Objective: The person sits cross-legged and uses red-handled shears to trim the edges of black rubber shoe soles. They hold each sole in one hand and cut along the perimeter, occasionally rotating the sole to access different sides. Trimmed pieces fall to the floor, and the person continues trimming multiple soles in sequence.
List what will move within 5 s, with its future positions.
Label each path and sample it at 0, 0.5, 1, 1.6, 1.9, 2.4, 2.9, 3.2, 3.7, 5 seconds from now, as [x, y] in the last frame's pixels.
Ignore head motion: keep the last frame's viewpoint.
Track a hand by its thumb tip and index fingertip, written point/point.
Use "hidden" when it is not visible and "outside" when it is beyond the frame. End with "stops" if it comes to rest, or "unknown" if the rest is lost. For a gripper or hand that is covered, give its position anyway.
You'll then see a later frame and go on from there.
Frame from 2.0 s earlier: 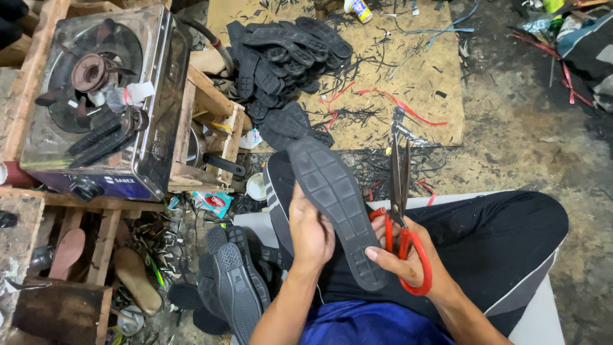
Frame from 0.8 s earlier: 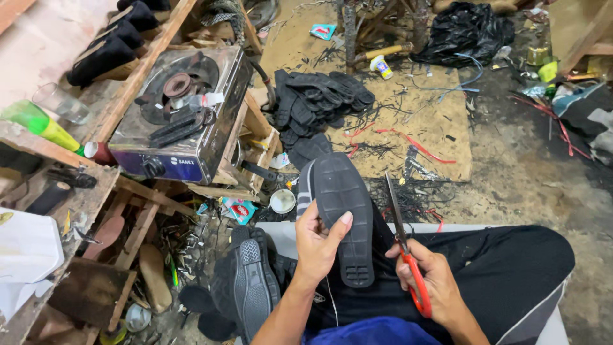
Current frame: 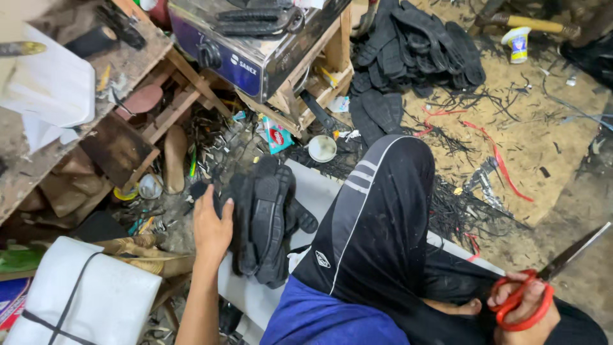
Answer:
red-handled shears: [541, 278] [500, 222] [499, 156] [573, 173] [589, 200] [548, 203] [570, 200] [576, 192] [583, 157] [601, 132]
black rubber sole with textured tread: hidden hidden [381, 11] [448, 7] [453, 27] [431, 28] outside [546, 11] [555, 70] [564, 87]
left hand: [232, 199]/[211, 183] [358, 123]/[348, 98] [410, 6]/[411, 8] [494, 18]/[481, 13] [491, 42]/[481, 29] [461, 42]/[453, 34] outside outside [568, 44]/[568, 9] [580, 52]/[579, 30]
right hand: [542, 286]/[510, 280] [485, 218]/[493, 221] [487, 150]/[501, 154] [566, 167]/[579, 170] [580, 199]/[592, 199] [541, 191]/[551, 195] [548, 178]/[549, 184] [561, 190]/[551, 187] [556, 167]/[594, 164] [566, 151]/outside

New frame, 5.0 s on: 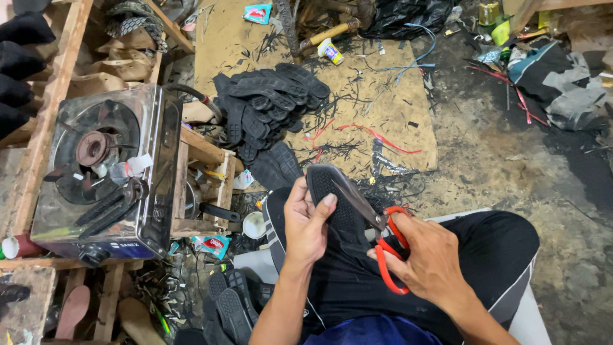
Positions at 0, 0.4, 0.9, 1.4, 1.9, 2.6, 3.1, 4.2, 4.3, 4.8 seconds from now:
red-handled shears: [380, 226] [385, 224] [391, 220] [399, 231] [405, 238] [389, 239] [386, 238] [398, 244] [392, 240] [390, 241]
black rubber sole with textured tread: [343, 213] [340, 212] [342, 212] [339, 213] [335, 227] [346, 220] [343, 221] [303, 183] [295, 181] [306, 189]
left hand: [332, 198]/[324, 180] [335, 202]/[329, 184] [339, 203]/[334, 184] [335, 204]/[336, 186] [334, 223]/[338, 204] [337, 209]/[335, 194] [333, 210]/[331, 193] [334, 202]/[309, 170] [335, 204]/[302, 166] [338, 215]/[310, 174]
right hand: [372, 253]/[395, 227] [376, 249]/[401, 232] [385, 250]/[405, 226] [392, 258]/[412, 238] [414, 270]/[423, 232] [378, 269]/[402, 244] [376, 269]/[403, 249] [388, 266]/[403, 239] [386, 268]/[403, 235] [386, 271]/[400, 236]

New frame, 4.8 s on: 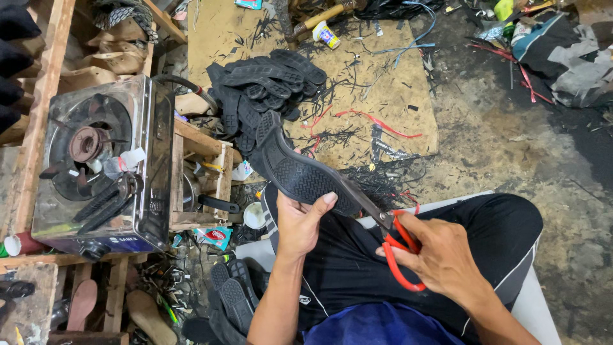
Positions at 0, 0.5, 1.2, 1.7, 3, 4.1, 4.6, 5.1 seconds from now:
red-handled shears: [385, 222] [379, 226] [380, 230] [391, 226] [392, 226] [364, 216] [368, 226] [360, 214]
black rubber sole with textured tread: [299, 172] [298, 171] [298, 170] [291, 175] [288, 175] [334, 222] [319, 208] [332, 212]
left hand: [332, 197]/[302, 157] [315, 187]/[301, 163] [316, 191]/[301, 162] [297, 181]/[287, 160] [297, 186]/[288, 162] [327, 204]/[305, 169] [303, 197]/[299, 172] [325, 207]/[316, 182]
right hand: [382, 253]/[395, 217] [377, 256]/[389, 222] [379, 258]/[394, 240] [386, 248]/[391, 241] [385, 248]/[393, 228] [368, 242]/[376, 210] [364, 248]/[373, 219] [351, 251]/[377, 207]

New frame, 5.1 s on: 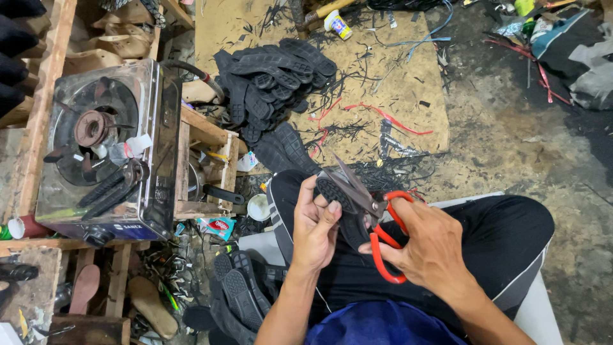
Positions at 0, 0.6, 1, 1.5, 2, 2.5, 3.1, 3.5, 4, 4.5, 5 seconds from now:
red-handled shears: [374, 213] [382, 217] [390, 228] [393, 232] [395, 233] [447, 210] [379, 223] [375, 219] [377, 232] stops
black rubber sole with textured tread: [345, 209] [338, 213] [329, 210] [322, 212] [328, 219] [288, 140] [276, 189] [289, 191] [277, 174] [280, 172] [291, 178]
left hand: [337, 204]/[328, 177] [329, 205]/[324, 176] [322, 213]/[328, 187] [306, 215]/[324, 193] [313, 221]/[329, 196] [251, 164]/[224, 153] [313, 196]/[295, 173] [320, 205]/[302, 179] [309, 203]/[292, 167] [313, 205]/[295, 165] [315, 217]/[299, 174]
right hand: [363, 250]/[392, 206] [376, 264]/[399, 214] [384, 269]/[411, 223] [398, 279]/[417, 235] [403, 271]/[411, 221] [429, 226]/[434, 227] [369, 262]/[394, 219] [362, 259]/[392, 214] [371, 272]/[396, 233] [369, 272]/[388, 219] [367, 271]/[385, 226]

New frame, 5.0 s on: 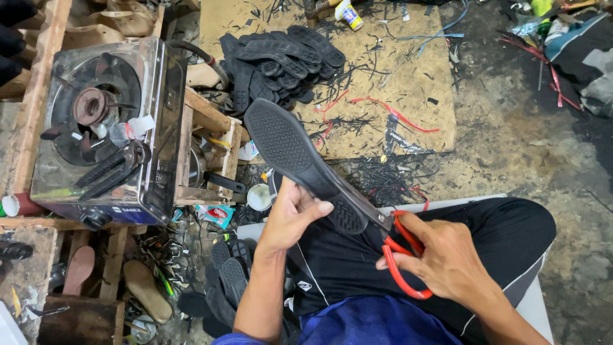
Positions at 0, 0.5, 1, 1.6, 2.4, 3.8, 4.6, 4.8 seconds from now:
red-handled shears: [384, 223] [380, 227] [378, 227] [382, 234] [476, 270] [529, 237] [491, 177] [479, 157]
black rubber sole with textured tread: [303, 165] [293, 171] [302, 178] [302, 180] [394, 200] [244, 264] stops
left hand: [326, 207]/[310, 162] [319, 191]/[300, 161] [323, 196]/[307, 163] [324, 199]/[313, 169] [423, 223]/[401, 189] [379, 314]/[340, 303] [253, 118]/[243, 124] [269, 100]/[263, 105]
right hand: [377, 264]/[397, 219] [378, 256]/[387, 221] [380, 254]/[390, 226] [379, 261]/[391, 233] [479, 296]/[479, 268] [520, 239]/[518, 236] [478, 175]/[469, 179] [467, 149]/[459, 160]

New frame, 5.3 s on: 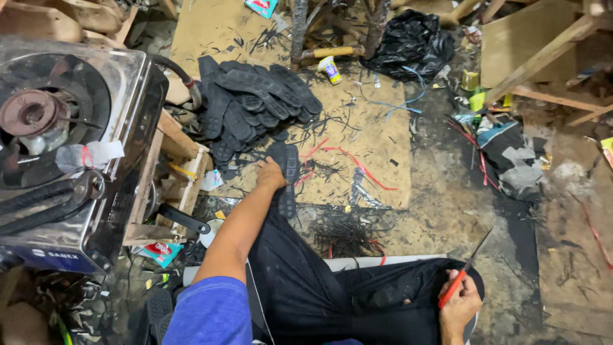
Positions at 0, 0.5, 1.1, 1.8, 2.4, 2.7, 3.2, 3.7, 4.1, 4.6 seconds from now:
red-handled shears: [464, 271] [468, 296] [433, 304] outside outside outside outside outside outside outside
black rubber sole with textured tread: [276, 172] [335, 206] [374, 305] [354, 277] [348, 287] [346, 276] [330, 279] [347, 297] [361, 310] [362, 318]
left hand: [296, 181]/[267, 152] [318, 193]/[329, 187] [371, 296]/[364, 297] [362, 288]/[349, 250] [360, 299]/[344, 261] [368, 313]/[343, 254] [361, 316]/[334, 264] [373, 335]/[350, 276] outside/[362, 285] outside/[367, 292]
right hand: [455, 264]/[447, 265] [458, 297]/[450, 299] [432, 313]/[415, 313] outside outside outside outside outside outside outside

